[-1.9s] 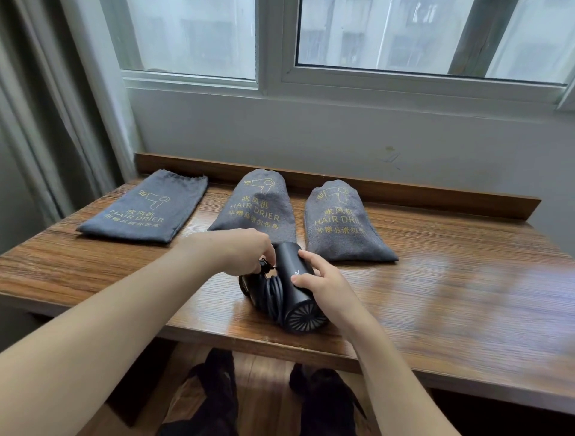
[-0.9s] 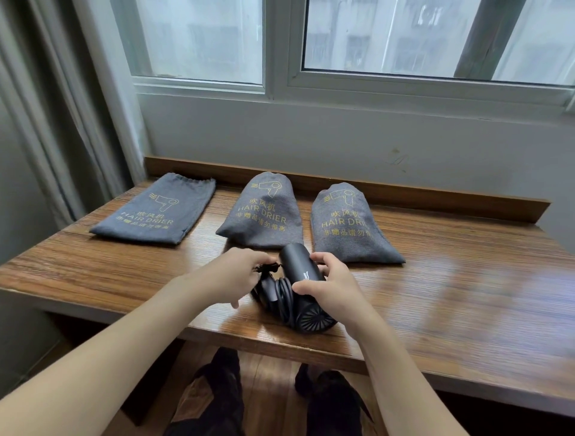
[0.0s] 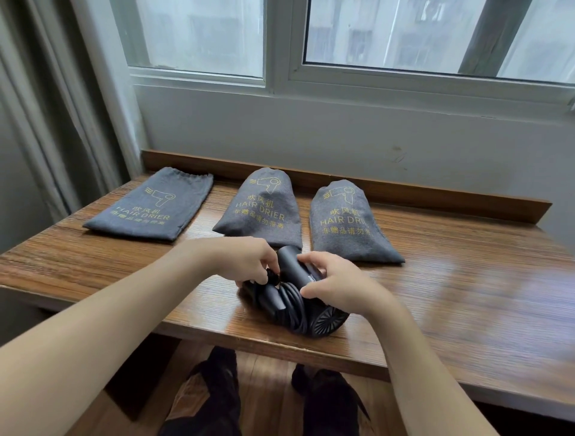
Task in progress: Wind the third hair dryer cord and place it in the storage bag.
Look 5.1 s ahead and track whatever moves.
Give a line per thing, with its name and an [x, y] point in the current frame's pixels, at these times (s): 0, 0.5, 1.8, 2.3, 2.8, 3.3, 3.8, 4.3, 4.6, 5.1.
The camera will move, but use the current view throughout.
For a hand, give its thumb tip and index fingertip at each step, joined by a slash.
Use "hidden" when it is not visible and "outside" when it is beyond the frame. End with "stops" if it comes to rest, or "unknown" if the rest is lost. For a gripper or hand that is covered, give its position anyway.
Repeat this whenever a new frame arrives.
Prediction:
black hair dryer with cord: [296, 295] [287, 286] [294, 280] [300, 276] [288, 277] [286, 278] [288, 276] [293, 273] [297, 271] [304, 271]
grey drawstring hair dryer bag: [155, 205] [155, 205] [155, 205] [155, 205] [155, 205] [155, 224] [161, 269] [167, 289] [174, 277] [179, 276]
left hand: [264, 277]/[278, 273] [273, 280]/[276, 267] [278, 268]/[270, 238] [292, 267]/[279, 249] [209, 250]/[185, 225] [189, 246]/[178, 252] [191, 259]/[165, 268] [180, 311]/[216, 263] [249, 277]/[243, 261] [232, 274]/[248, 271]
right hand: [297, 293]/[294, 258] [265, 306]/[271, 263] [272, 291]/[280, 251] [280, 291]/[291, 260] [273, 295]/[283, 258] [273, 295]/[283, 260] [273, 296]/[283, 259] [280, 288]/[289, 254] [283, 283]/[296, 250] [291, 285]/[303, 246]

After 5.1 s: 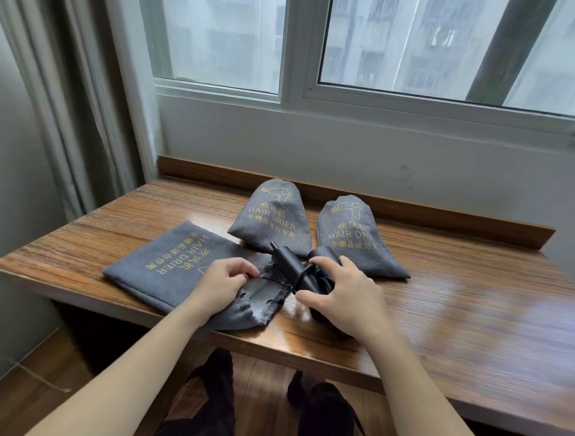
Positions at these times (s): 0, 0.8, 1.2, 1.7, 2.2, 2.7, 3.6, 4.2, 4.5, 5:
black hair dryer with cord: [310, 280] [292, 299] [290, 302] [291, 303] [290, 306] [289, 304] [289, 303] [296, 292] [287, 294] [294, 301]
grey drawstring hair dryer bag: [193, 277] [175, 271] [182, 271] [203, 272] [197, 269] [205, 269] [206, 268] [203, 268] [219, 268] [223, 276]
left hand: [240, 278]/[256, 277] [232, 266]/[250, 253] [253, 258]/[252, 262] [275, 265]/[283, 265] [262, 279]/[263, 277] [298, 220]/[303, 213] [261, 260]/[261, 268] [277, 235]/[278, 241] [296, 230]/[294, 236] [293, 284]/[281, 276]
right hand: [297, 292]/[310, 256] [285, 328]/[288, 276] [286, 330]/[285, 282] [284, 329]/[281, 283] [289, 344]/[289, 297] [287, 337]/[281, 288] [285, 330]/[279, 284] [288, 341]/[288, 295] [291, 356]/[281, 303] [284, 338]/[286, 297]

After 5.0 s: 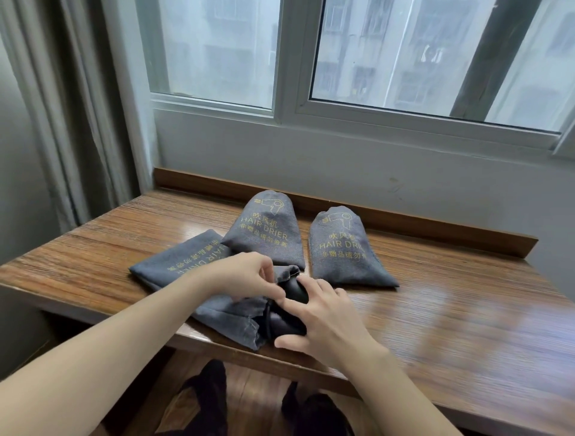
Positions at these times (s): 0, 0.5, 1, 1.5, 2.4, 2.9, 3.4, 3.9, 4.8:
black hair dryer with cord: [285, 310] [291, 308] [294, 301] [296, 303] [288, 305] [277, 306] [273, 302] [250, 294] [245, 302]
grey drawstring hair dryer bag: [214, 286] [211, 278] [217, 271] [217, 269] [220, 264] [224, 266] [224, 265] [222, 262] [234, 265]
left hand: [283, 294]/[272, 286] [272, 288]/[267, 284] [278, 297]/[278, 289] [278, 293]/[273, 282] [281, 300]/[275, 288] [288, 322]/[274, 265] [272, 327]/[265, 277] [254, 313]/[258, 261] [233, 298]/[248, 266]
right hand: [274, 347]/[278, 306] [276, 338]/[303, 273] [265, 320]/[304, 282] [275, 330]/[300, 289] [284, 318]/[297, 280] [296, 286]/[286, 286] [272, 333]/[279, 286] [299, 286]/[299, 303] [289, 277]/[288, 288]

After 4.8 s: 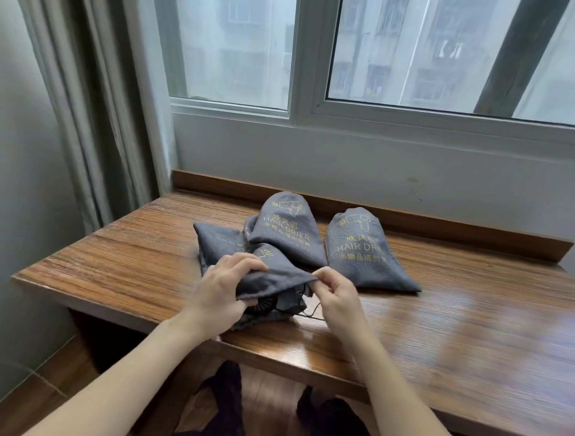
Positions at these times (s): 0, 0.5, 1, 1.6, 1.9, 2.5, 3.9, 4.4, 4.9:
grey drawstring hair dryer bag: [252, 267] [252, 268] [250, 273] [240, 271] stops
left hand: [251, 300]/[266, 268] [251, 307]/[268, 279] [245, 300]/[264, 269] [304, 316]/[306, 281] [289, 329]/[286, 303] [291, 322]/[277, 320] [283, 317]/[280, 320] [282, 327]/[306, 280] [281, 335]/[274, 324]
right hand: [307, 280]/[307, 291] [290, 298]/[296, 294] [318, 314]/[300, 313] [305, 307]/[309, 317] [342, 290]/[342, 290] [397, 284]/[400, 276] [317, 281]/[313, 285] [302, 284]/[302, 295] [321, 278]/[315, 282]

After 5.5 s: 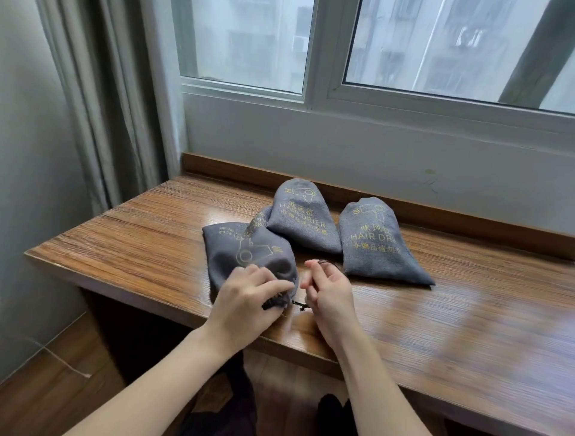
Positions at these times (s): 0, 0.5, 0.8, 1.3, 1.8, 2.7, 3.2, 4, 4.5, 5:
left hand: [283, 299]/[290, 287] [286, 292]/[290, 283] [288, 314]/[276, 275] [301, 333]/[268, 294] [288, 300]/[264, 295] [271, 271]/[262, 280] [267, 249]/[265, 258] [292, 298]/[293, 297] [266, 280]/[249, 286] [295, 302]/[284, 314]
right hand: [310, 263]/[308, 265] [274, 285]/[266, 290] [272, 292]/[269, 292] [271, 292]/[274, 298] [280, 294]/[271, 293] [261, 296]/[270, 279] [278, 280]/[275, 273] [290, 275]/[291, 271] [294, 272]/[293, 271] [296, 273]/[297, 272]

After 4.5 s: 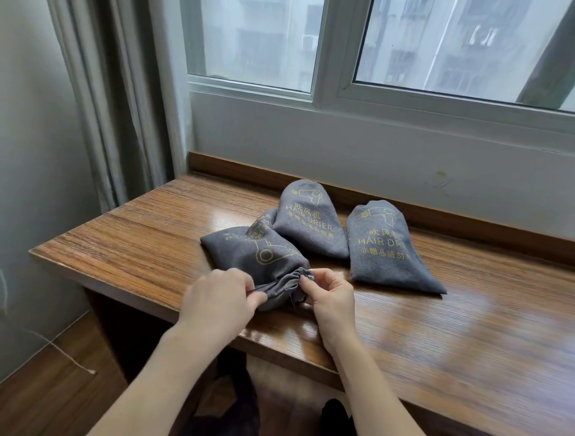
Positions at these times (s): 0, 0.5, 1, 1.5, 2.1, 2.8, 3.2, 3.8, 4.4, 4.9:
left hand: [270, 286]/[252, 291] [300, 309]/[288, 321] [294, 302]/[291, 301] [299, 293]/[296, 296] [297, 294]/[291, 293] [294, 294]/[291, 289] [297, 298]/[296, 283] [292, 290]/[287, 285] [289, 287]/[272, 282] [288, 291]/[271, 279]
right hand: [298, 277]/[298, 277] [301, 279]/[302, 277] [301, 276]/[302, 278] [304, 276]/[305, 278] [309, 289]/[308, 281] [297, 302]/[299, 279] [294, 297]/[300, 279] [289, 293]/[300, 282] [297, 292]/[313, 284] [289, 294]/[304, 283]

